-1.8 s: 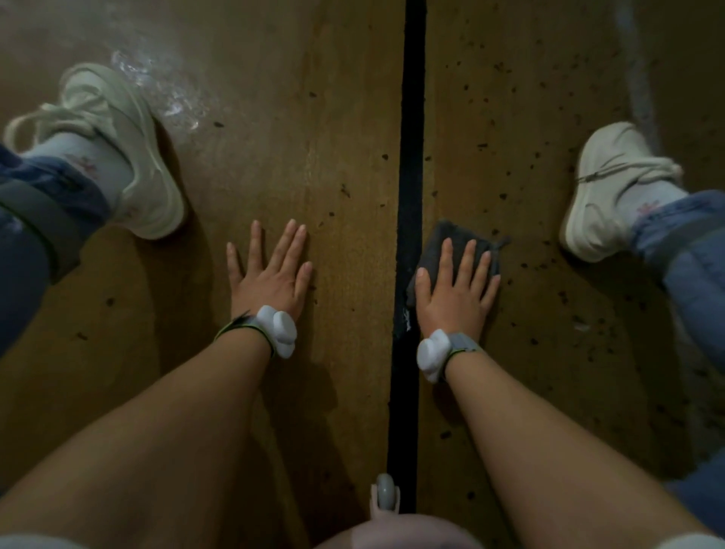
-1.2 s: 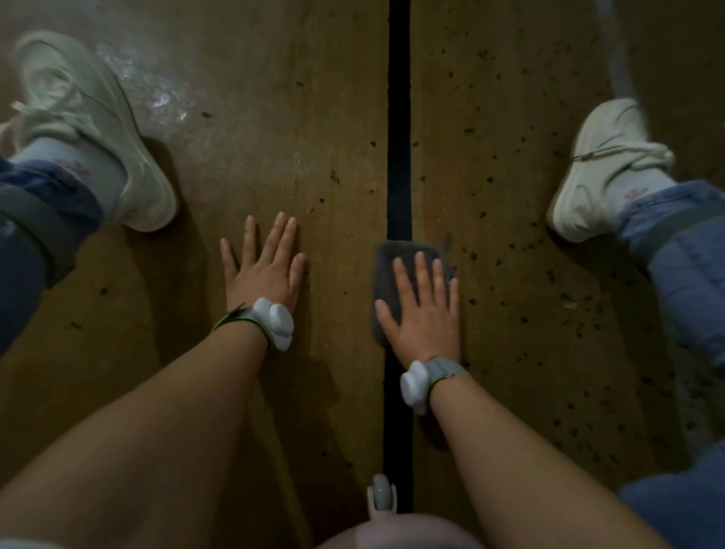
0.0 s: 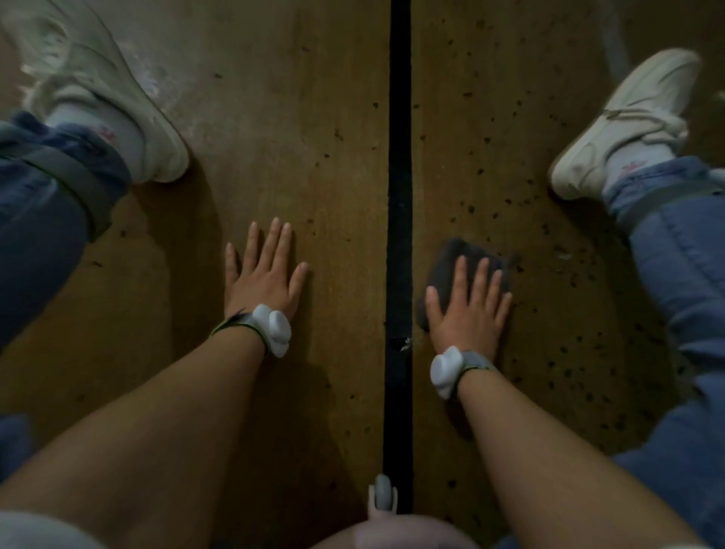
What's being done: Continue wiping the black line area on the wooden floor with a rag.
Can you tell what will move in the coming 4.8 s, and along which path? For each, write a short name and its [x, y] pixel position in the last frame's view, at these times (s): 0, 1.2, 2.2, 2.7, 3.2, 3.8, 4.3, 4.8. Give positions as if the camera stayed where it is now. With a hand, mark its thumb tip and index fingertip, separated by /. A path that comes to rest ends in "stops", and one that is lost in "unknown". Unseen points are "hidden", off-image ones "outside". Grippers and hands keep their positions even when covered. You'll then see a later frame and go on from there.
dark gray rag: [462, 288] [467, 288] [477, 334] [350, 401] [446, 371] [444, 367] [357, 419] [463, 440]
left hand: [302, 263]/[285, 223] [306, 274]/[281, 236] [301, 306]/[279, 263] [286, 343]/[271, 302] [287, 344]/[269, 301] [289, 344]/[271, 301] [281, 342]/[270, 300] [298, 435]/[281, 380]
right hand: [430, 289]/[462, 258] [436, 286]/[468, 256] [445, 334]/[478, 302] [312, 410]/[335, 357] [410, 372]/[449, 335] [409, 369]/[447, 332] [316, 425]/[352, 376] [423, 439]/[458, 398]

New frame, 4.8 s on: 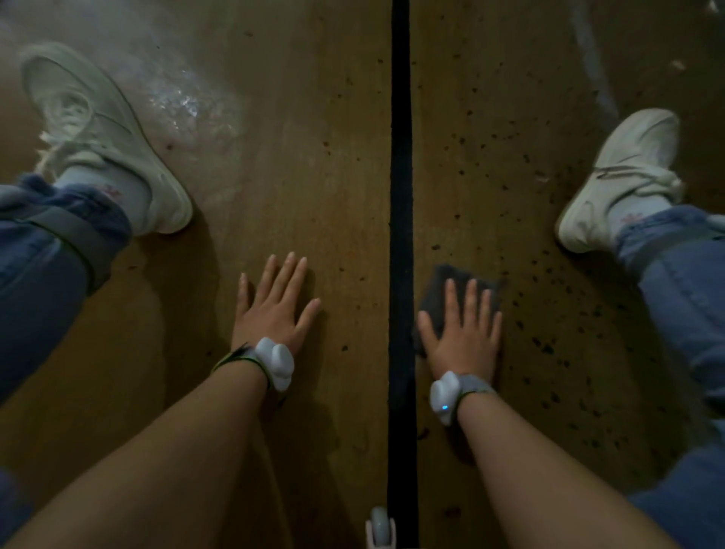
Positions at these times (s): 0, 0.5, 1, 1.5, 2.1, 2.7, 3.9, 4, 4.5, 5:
dark gray rag: [458, 312] [408, 331] [361, 361] [366, 361] [470, 363] [350, 426] [356, 480] [372, 482] [427, 476] [426, 473]
left hand: [316, 299]/[301, 256] [312, 299]/[298, 262] [298, 303]/[293, 265] [307, 334]/[288, 294] [309, 335]/[289, 294] [284, 364]/[268, 323] [288, 409]/[273, 365] [286, 414]/[274, 368] [276, 435]/[270, 388] [289, 442]/[268, 394]
right hand: [423, 312]/[453, 281] [374, 332]/[408, 297] [321, 369]/[349, 319] [329, 369]/[353, 321] [440, 365]/[471, 334] [310, 437]/[332, 382] [314, 496]/[340, 435] [331, 491]/[357, 432] [388, 487]/[418, 428] [385, 478]/[418, 426]

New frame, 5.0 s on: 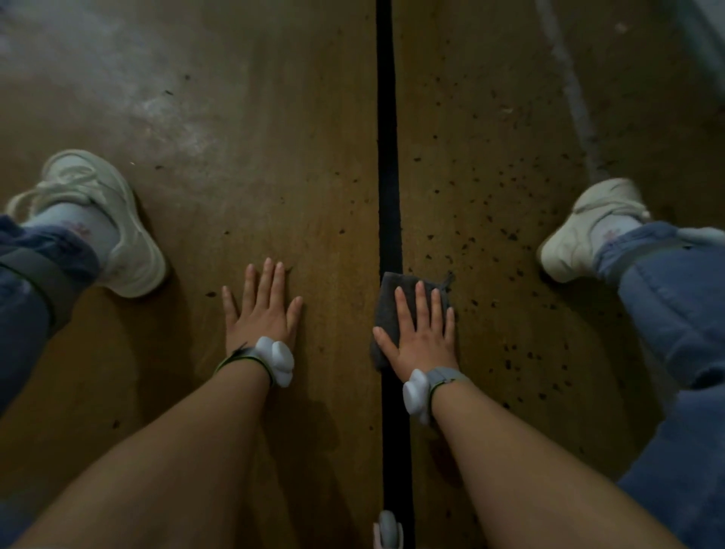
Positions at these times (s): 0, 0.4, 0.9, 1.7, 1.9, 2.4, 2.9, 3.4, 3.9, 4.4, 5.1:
dark gray rag: [412, 320] [411, 321] [362, 346] [430, 355] [352, 396] [454, 384] [407, 401] [384, 432] [471, 437] [361, 491] [453, 474]
left hand: [298, 297]/[279, 262] [302, 298]/[279, 263] [301, 296]/[278, 262] [289, 353]/[264, 315] [287, 350]/[264, 313] [289, 353]/[265, 314] [273, 380]/[248, 342] [272, 380]/[247, 342] [268, 431]/[243, 388] stops
right hand: [378, 326]/[405, 286] [381, 328]/[404, 287] [330, 354]/[355, 308] [397, 354]/[432, 324] [314, 406]/[342, 356] [424, 385]/[454, 348] [370, 403]/[409, 365] [346, 441]/[373, 390] [437, 432]/[479, 404] [321, 502]/[348, 443] [415, 477]/[455, 432]

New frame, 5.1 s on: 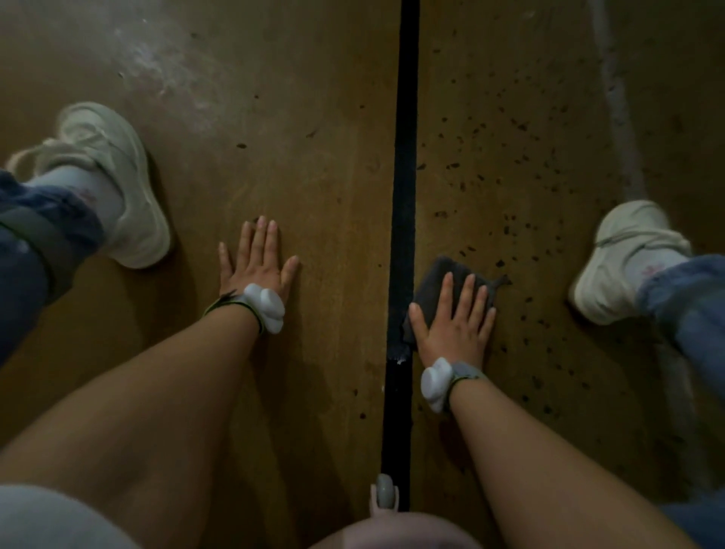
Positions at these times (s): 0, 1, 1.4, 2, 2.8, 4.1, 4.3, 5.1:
dark gray rag: [450, 304] [349, 370] [475, 361] [383, 379] [468, 394] [455, 462] [456, 459] [491, 479]
left hand: [295, 257]/[272, 223] [275, 305]/[253, 269] [277, 306]/[255, 270] [276, 306]/[254, 270] [277, 394]/[255, 349] [278, 391]/[258, 347] [281, 393]/[259, 348] [272, 457]/[249, 409]
right hand: [416, 305]/[454, 274] [311, 379]/[336, 328] [444, 358]/[481, 328] [350, 384]/[386, 343] [439, 396]/[475, 362] [420, 461]/[459, 419] [418, 459]/[460, 418] [456, 477]/[497, 446]

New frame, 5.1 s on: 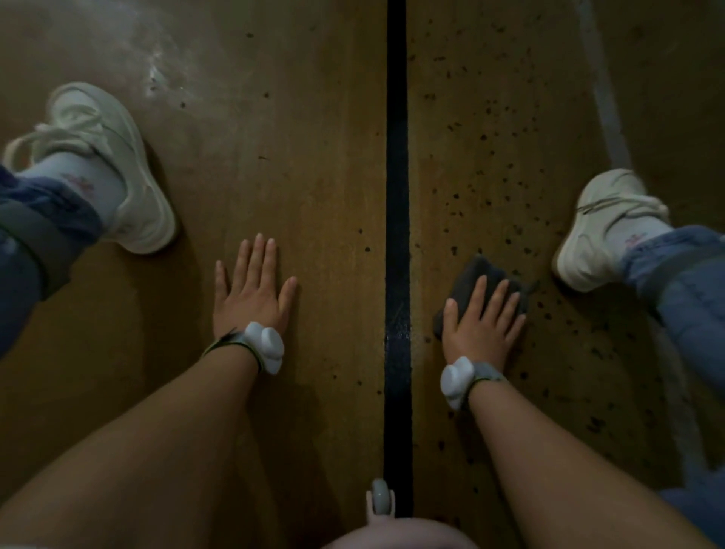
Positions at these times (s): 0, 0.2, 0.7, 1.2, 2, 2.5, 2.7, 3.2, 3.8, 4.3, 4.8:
dark gray rag: [480, 302] [412, 311] [406, 330] [454, 341] [464, 377] [462, 380] [375, 416] [422, 431] [447, 426] [478, 451] [346, 507]
left hand: [291, 275]/[269, 238] [288, 274]/[268, 238] [291, 284]/[271, 245] [290, 321]/[272, 281] [287, 355]/[267, 309] [289, 369]/[267, 326] [287, 366]/[265, 324] [284, 393]/[260, 346] [287, 416]/[262, 369] [284, 417]/[259, 370] [279, 412]/[259, 368]
right hand: [451, 303]/[485, 278] [384, 310]/[414, 277] [373, 334]/[395, 293] [420, 339]/[454, 310] [430, 378]/[463, 342] [425, 382]/[461, 352] [335, 427]/[367, 378] [386, 439]/[413, 391] [413, 433]/[444, 388] [449, 456]/[483, 418] [301, 527]/[332, 463]

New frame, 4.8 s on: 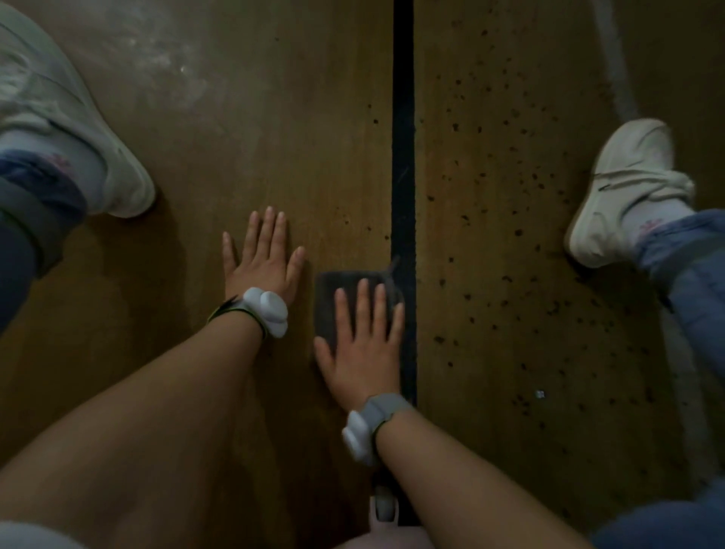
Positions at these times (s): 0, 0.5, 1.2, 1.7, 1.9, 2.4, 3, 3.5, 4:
dark gray rag: [358, 324] [464, 328] [346, 378] [459, 361] [458, 355] [441, 366] [418, 429] [458, 428] [339, 482]
left hand: [298, 246]/[280, 212] [298, 305]/[277, 262] [291, 308]/[275, 269] [298, 315]/[276, 273] [298, 312]/[274, 271] [270, 368]/[246, 326] [274, 381]/[249, 338] [277, 412]/[250, 366] [267, 433]/[247, 389]
right hand: [319, 336]/[345, 289] [433, 329]/[465, 296] [305, 389]/[334, 336] [428, 363]/[465, 330] [426, 361]/[462, 328] [407, 372]/[437, 335] [380, 433]/[408, 386] [419, 428]/[458, 394] [302, 503]/[319, 439]

